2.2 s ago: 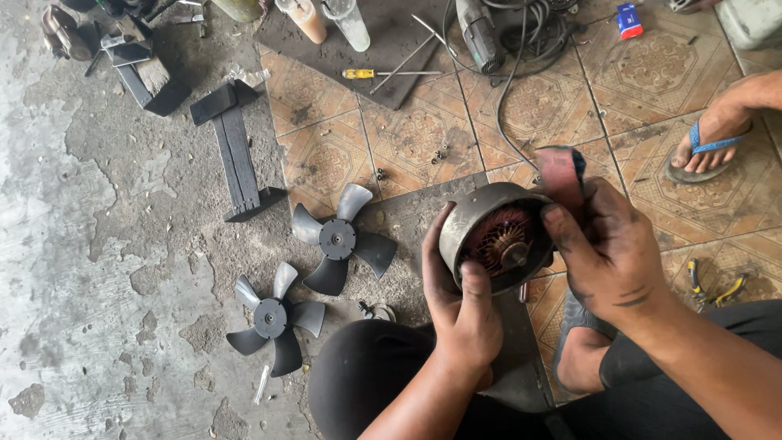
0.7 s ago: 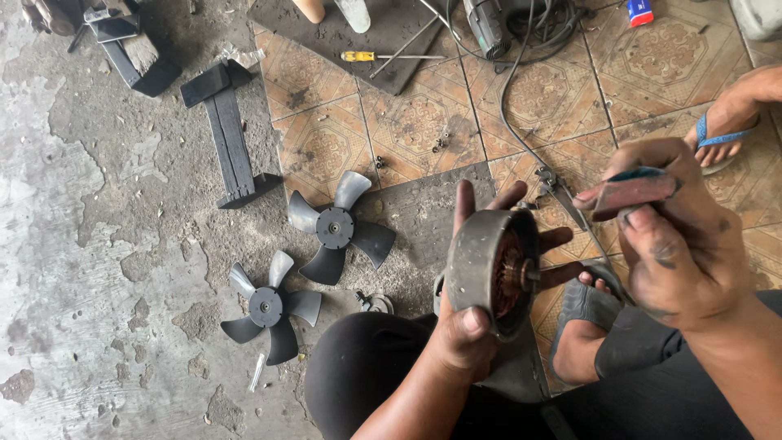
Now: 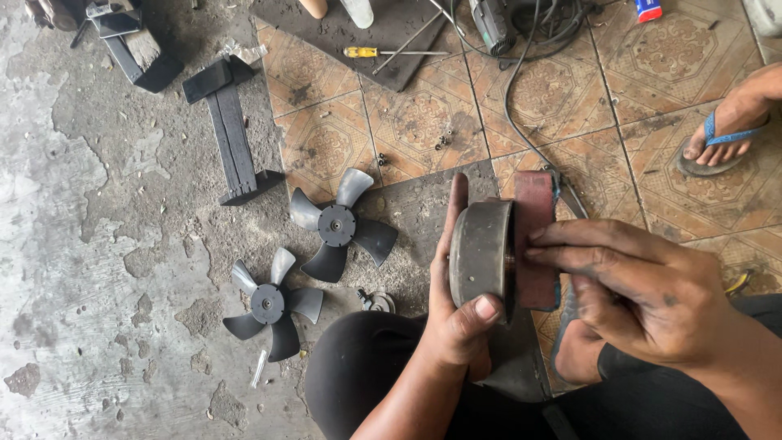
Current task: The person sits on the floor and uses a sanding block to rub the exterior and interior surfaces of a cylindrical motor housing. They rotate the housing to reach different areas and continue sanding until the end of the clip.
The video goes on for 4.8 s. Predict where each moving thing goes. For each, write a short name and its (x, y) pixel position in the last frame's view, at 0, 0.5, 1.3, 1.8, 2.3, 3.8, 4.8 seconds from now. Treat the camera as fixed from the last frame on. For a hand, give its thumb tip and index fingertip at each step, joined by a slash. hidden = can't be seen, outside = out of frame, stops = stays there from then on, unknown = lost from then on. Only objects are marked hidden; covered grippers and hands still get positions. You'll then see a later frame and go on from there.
round metal motor housing: (484, 260) (482, 266) (495, 266) (497, 264) (496, 266) (502, 274) (505, 283)
reddish sanding block: (535, 238) (527, 247) hidden hidden (563, 237) (575, 235) hidden
left hand: (492, 300)/(458, 179) (476, 291)/(474, 185) (494, 287)/(489, 195) (493, 277)/(496, 203) (489, 275)/(499, 208) (494, 290)/(500, 206) (497, 312)/(500, 207)
right hand: (560, 288)/(552, 255) (544, 281)/(534, 253) (561, 282)/(539, 258) (560, 317)/(535, 278) (560, 312)/(533, 289) (575, 310)/(544, 283) (570, 288)/(552, 260)

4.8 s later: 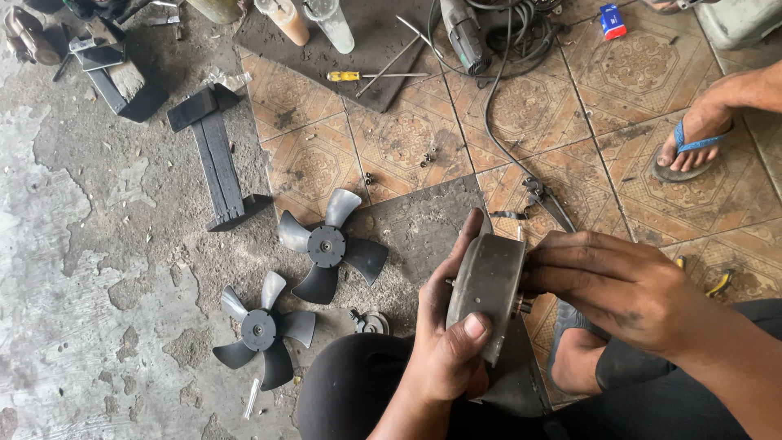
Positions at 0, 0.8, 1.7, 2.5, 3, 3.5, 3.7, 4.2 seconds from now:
round metal motor housing: (487, 296) (483, 286) (478, 288) (478, 288) (472, 285) (483, 289) (477, 287) (487, 294)
reddish sanding block: hidden (522, 240) (530, 280) (518, 280) (510, 279) (522, 293) (523, 297) (524, 307)
left hand: (478, 324)/(482, 222) (476, 304)/(469, 217) (480, 306)/(454, 217) (482, 310)/(454, 218) (466, 303)/(468, 227) (476, 305)/(473, 223) (471, 302)/(474, 225) (485, 319)/(468, 222)
right hand: (553, 298)/(533, 271) (538, 339)/(520, 305) (531, 310)/(527, 260) (519, 323)/(511, 298) (510, 320)/(503, 288) (517, 312)/(514, 278) (523, 321)/(513, 292) (530, 299)/(528, 281)

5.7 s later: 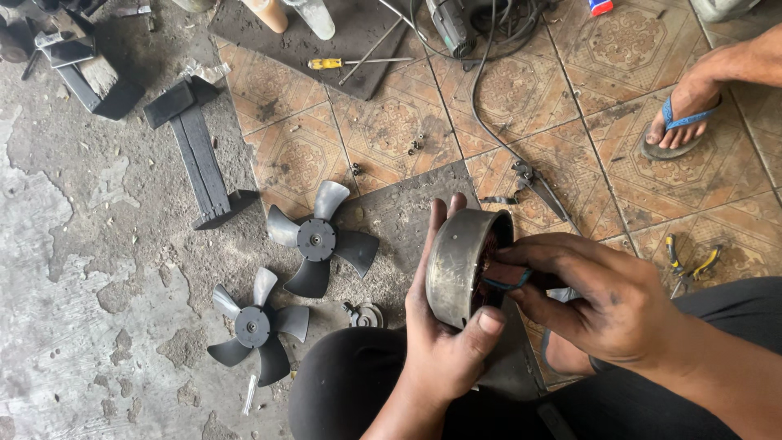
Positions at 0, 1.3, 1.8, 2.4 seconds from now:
round metal motor housing: (468, 268) (475, 289) stops
reddish sanding block: (505, 276) (531, 262) (529, 257) (531, 248)
left hand: (493, 323)/(439, 207) (510, 339)/(455, 212) (516, 348)/(441, 218) (512, 352)/(440, 212)
right hand: (516, 294)/(508, 259) (533, 322)/(519, 299) (530, 337)/(519, 312) (534, 333)/(521, 311)

